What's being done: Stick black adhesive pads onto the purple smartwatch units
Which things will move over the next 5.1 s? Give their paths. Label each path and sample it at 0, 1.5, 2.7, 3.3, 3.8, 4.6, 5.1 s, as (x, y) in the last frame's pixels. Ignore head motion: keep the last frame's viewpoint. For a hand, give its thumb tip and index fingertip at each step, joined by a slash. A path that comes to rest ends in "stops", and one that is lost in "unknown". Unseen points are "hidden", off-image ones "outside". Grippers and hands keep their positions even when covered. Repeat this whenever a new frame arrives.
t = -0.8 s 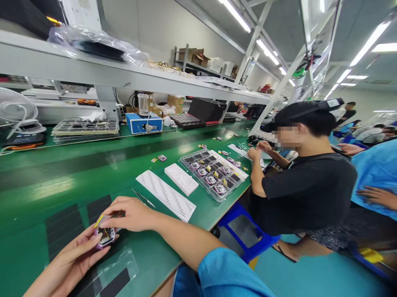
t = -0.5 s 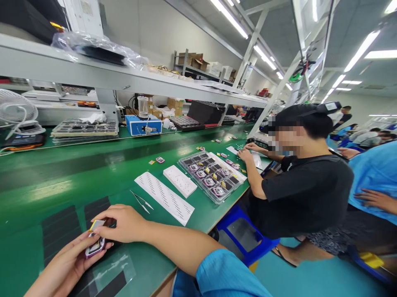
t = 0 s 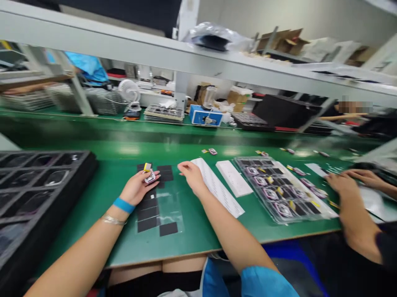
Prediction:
purple smartwatch unit: (150, 177) (152, 178) (161, 190) (161, 186) (162, 184) (163, 185) (158, 180)
left hand: (152, 174)/(154, 170) (156, 174)/(156, 171) (166, 183)/(169, 181) (162, 184)/(168, 179) (164, 182)/(168, 178) (167, 184)/(171, 182) (160, 175)/(164, 173)
right hand: (176, 168)/(174, 169) (166, 179)/(168, 181) (165, 181)/(166, 177) (163, 182)/(160, 183) (161, 189)/(160, 175) (161, 194)/(157, 180) (163, 183)/(164, 170)

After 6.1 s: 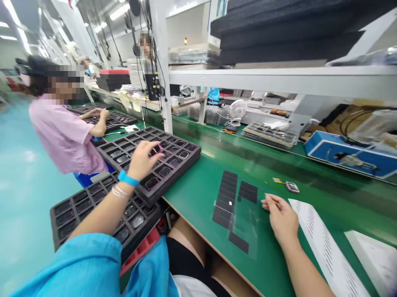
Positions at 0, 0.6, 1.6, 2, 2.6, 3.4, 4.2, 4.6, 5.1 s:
purple smartwatch unit: (292, 187) (292, 187) (308, 178) (279, 192) (269, 192) (269, 187) (269, 188) (263, 188) (264, 182)
left hand: (162, 154)/(159, 144) (155, 140)/(149, 136) (288, 182)/(293, 178) (264, 202)/(262, 192) (258, 200)/(266, 193) (256, 201)/(258, 188) (259, 200)/(259, 190) (256, 200)/(257, 188) (253, 190)/(252, 180)
right hand: (266, 195)/(264, 194) (265, 195)/(261, 194) (273, 194)/(268, 192) (270, 193)/(266, 190) (270, 194)/(265, 191) (257, 200)/(257, 199) (299, 201)/(296, 201) (264, 199)/(261, 198) (254, 201)/(256, 194)

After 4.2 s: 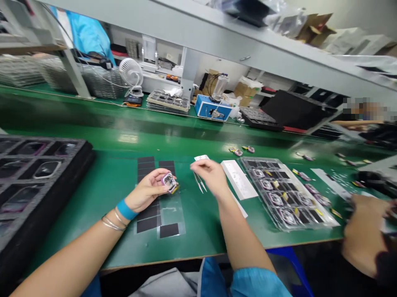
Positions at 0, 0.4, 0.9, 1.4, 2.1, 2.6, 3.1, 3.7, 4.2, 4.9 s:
purple smartwatch unit: (169, 181) (167, 181) (162, 175) (166, 181) (170, 191) (164, 214) (170, 221) (167, 218) (167, 216) (164, 189)
black adhesive pad: (175, 229) (175, 229) (175, 229) (175, 229) (175, 229) (175, 229) (175, 229) (175, 229) (175, 228) (170, 190)
left hand: (170, 188)/(169, 173) (168, 187)/(167, 172) (163, 179)/(161, 166) (167, 184)/(167, 172) (174, 189)/(175, 183) (172, 210)/(176, 206) (177, 215)/(182, 210) (174, 216)/(180, 212) (174, 216)/(179, 212) (172, 185)/(168, 182)
right hand: (197, 167)/(196, 166) (175, 180)/(172, 181) (168, 188)/(169, 177) (176, 182)/(175, 176) (175, 183)/(168, 173) (179, 222)/(176, 223) (175, 222)/(175, 222) (181, 227)/(180, 224) (178, 226)/(175, 226) (170, 190)/(177, 187)

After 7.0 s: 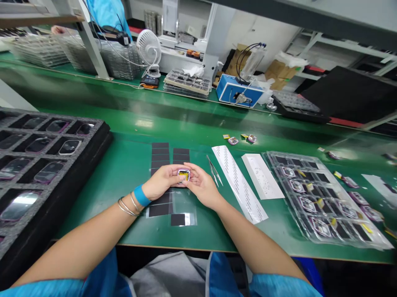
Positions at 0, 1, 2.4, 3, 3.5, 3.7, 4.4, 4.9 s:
purple smartwatch unit: (184, 175) (166, 181) hidden hidden hidden hidden hidden hidden
purple smartwatch unit: (233, 141) (233, 141) (233, 141) (228, 136) (226, 143) (211, 166) (192, 179) (191, 178)
left hand: (189, 177)/(191, 169) (173, 188)/(172, 167) unknown
right hand: (183, 182)/(183, 164) (197, 166)/(198, 159) (198, 166)/(194, 164) (200, 170)/(198, 170) (226, 154)/(232, 143) (210, 160)/(206, 156) (193, 179)/(193, 176) (190, 181)/(190, 181)

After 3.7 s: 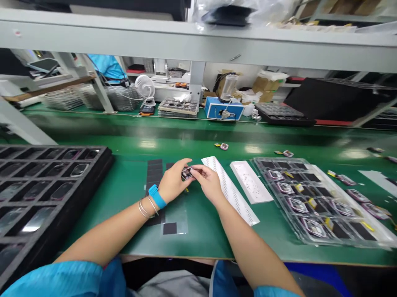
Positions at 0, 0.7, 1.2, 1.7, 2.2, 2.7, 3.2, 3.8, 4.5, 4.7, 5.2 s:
purple smartwatch unit: (187, 173) (170, 184) (169, 184) (172, 180) (168, 181) (170, 183) (167, 178) (170, 189) (157, 202) (158, 216) (157, 218)
left hand: (191, 178)/(191, 161) (172, 190)/(178, 176) (172, 194)/(173, 173) (172, 186)/(172, 172) (171, 187)/(173, 174) (174, 191)/(174, 176) (169, 182)/(170, 171) (174, 192)/(179, 180) (170, 200)/(173, 197) (168, 213)/(172, 212) (168, 218)/(171, 217)
right hand: (192, 170)/(190, 167) (177, 187)/(177, 185) (175, 189)/(175, 189) (188, 180)/(187, 181) (203, 171)/(201, 172) (182, 184)/(180, 186) (173, 191)/(175, 180) (181, 184)/(178, 176) (179, 210)/(177, 211) (177, 229)/(174, 225) (177, 224)/(173, 225)

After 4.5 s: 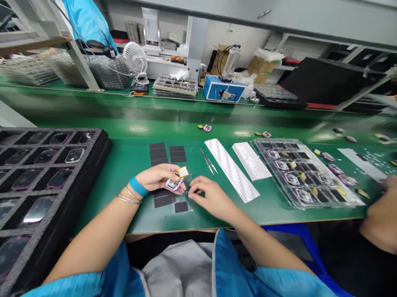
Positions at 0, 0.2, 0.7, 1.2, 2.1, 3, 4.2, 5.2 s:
purple smartwatch unit: (174, 182) (176, 194) (175, 197) (179, 173) (178, 170) (183, 167) (184, 164) (174, 162)
black adhesive pad: (185, 206) (185, 206) (185, 207) (191, 170) (181, 169) hidden hidden hidden
left hand: (183, 179)/(185, 177) (183, 192)/(186, 190) (185, 196)/(186, 195) (185, 169)/(183, 167) (185, 163)/(181, 163) (187, 167)/(187, 164) (185, 167)/(186, 160) (180, 167)/(179, 150)
right hand: (190, 189)/(188, 190) (188, 206)/(185, 203) (188, 202)/(184, 203) (194, 171)/(198, 172) (182, 170)/(184, 170) (188, 162)/(187, 161) (186, 169)/(182, 154) (194, 155)/(194, 148)

